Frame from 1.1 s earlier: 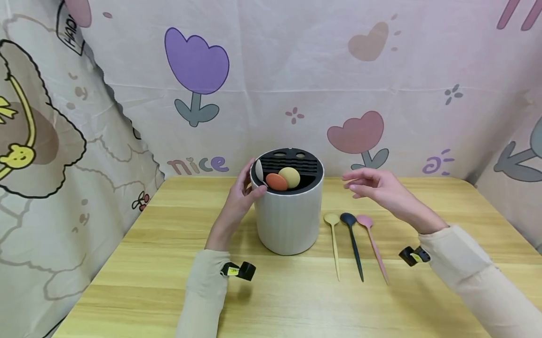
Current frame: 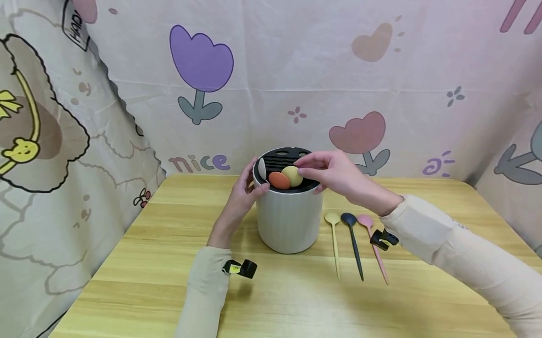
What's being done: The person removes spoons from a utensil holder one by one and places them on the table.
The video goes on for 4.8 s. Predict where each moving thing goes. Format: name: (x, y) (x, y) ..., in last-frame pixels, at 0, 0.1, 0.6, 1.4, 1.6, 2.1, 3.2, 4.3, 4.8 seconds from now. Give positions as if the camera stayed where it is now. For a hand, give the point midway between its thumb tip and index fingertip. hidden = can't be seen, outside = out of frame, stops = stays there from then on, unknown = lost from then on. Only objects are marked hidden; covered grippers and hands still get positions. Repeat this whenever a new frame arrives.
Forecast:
yellow plastic spoon: (292, 176) (292, 176) (292, 176) (295, 170) (298, 166) (306, 149) (333, 125) (340, 130) (341, 169)
right hand: (292, 170) (290, 173) (289, 176) (294, 174) (297, 169) (308, 143) (344, 102) (342, 109) (333, 146)

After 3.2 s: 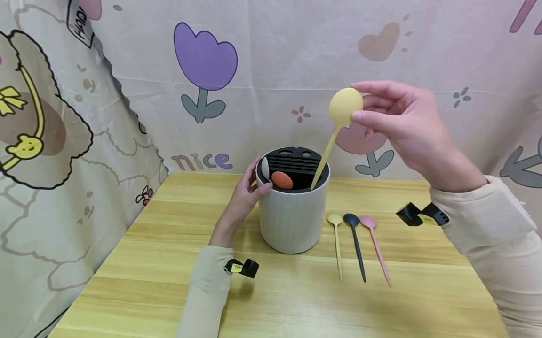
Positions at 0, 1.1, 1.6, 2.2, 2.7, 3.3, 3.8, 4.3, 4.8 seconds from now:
yellow plastic spoon: (338, 126) (345, 131) (345, 170) (342, 208) (354, 219) (373, 233) (395, 240) stops
right hand: (350, 103) (348, 109) (338, 147) (333, 183) (344, 194) (361, 208) (382, 219) (387, 219) (385, 223)

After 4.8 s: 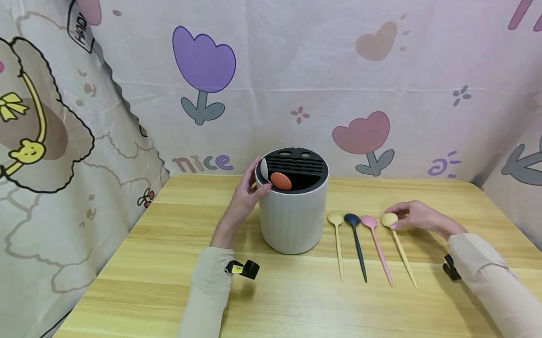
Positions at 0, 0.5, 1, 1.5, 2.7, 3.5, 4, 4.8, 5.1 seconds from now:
yellow plastic spoon: (398, 241) (398, 243) (395, 245) (399, 259) stops
right hand: (386, 222) (385, 223) (383, 224) (384, 218) (353, 195) (316, 177) (296, 172) (280, 183) (287, 184)

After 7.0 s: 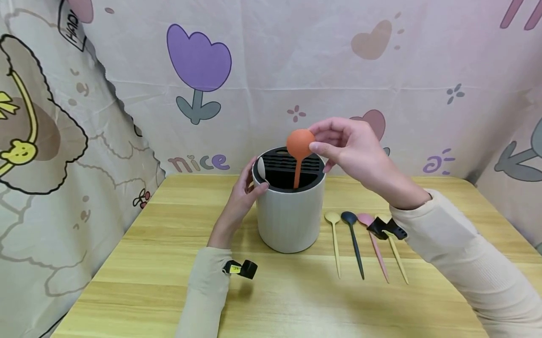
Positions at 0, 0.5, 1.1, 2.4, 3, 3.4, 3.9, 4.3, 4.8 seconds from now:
orange plastic spoon: (300, 152) (316, 130) (323, 147) (343, 213) (356, 220) (364, 230) (376, 231) (389, 233) (406, 234)
right hand: (304, 141) (328, 103) (325, 127) (337, 191) (350, 196) (352, 206) (367, 209) (379, 210) (398, 211)

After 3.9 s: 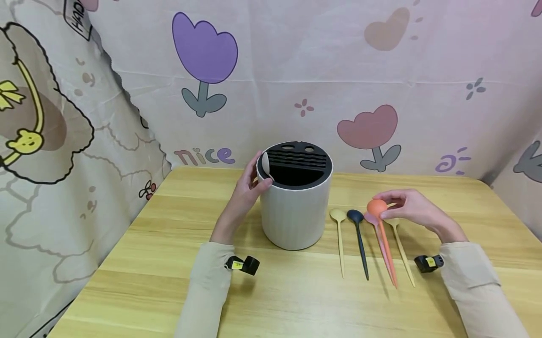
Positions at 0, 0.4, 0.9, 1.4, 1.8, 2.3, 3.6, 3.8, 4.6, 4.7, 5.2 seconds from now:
orange plastic spoon: (384, 233) (397, 235) (416, 237) (421, 240) (420, 242) (420, 244) (433, 266) stops
right hand: (375, 208) (387, 210) (407, 211) (410, 218) (408, 221) (409, 221) (349, 165) (332, 155) (271, 153) (267, 155) (257, 164)

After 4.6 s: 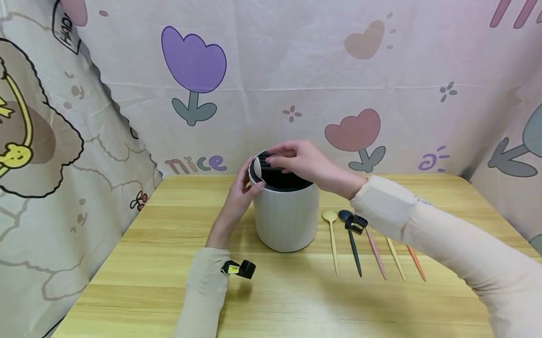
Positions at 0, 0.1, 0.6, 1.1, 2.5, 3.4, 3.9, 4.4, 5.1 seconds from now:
white plastic spoon: (257, 167) (257, 167) (256, 167) (262, 166) (288, 127) (313, 128) (318, 151) (320, 177) (334, 199)
right hand: (262, 157) (258, 159) (249, 168) (261, 167) (290, 116) (313, 107) (314, 130) (316, 155) (327, 174)

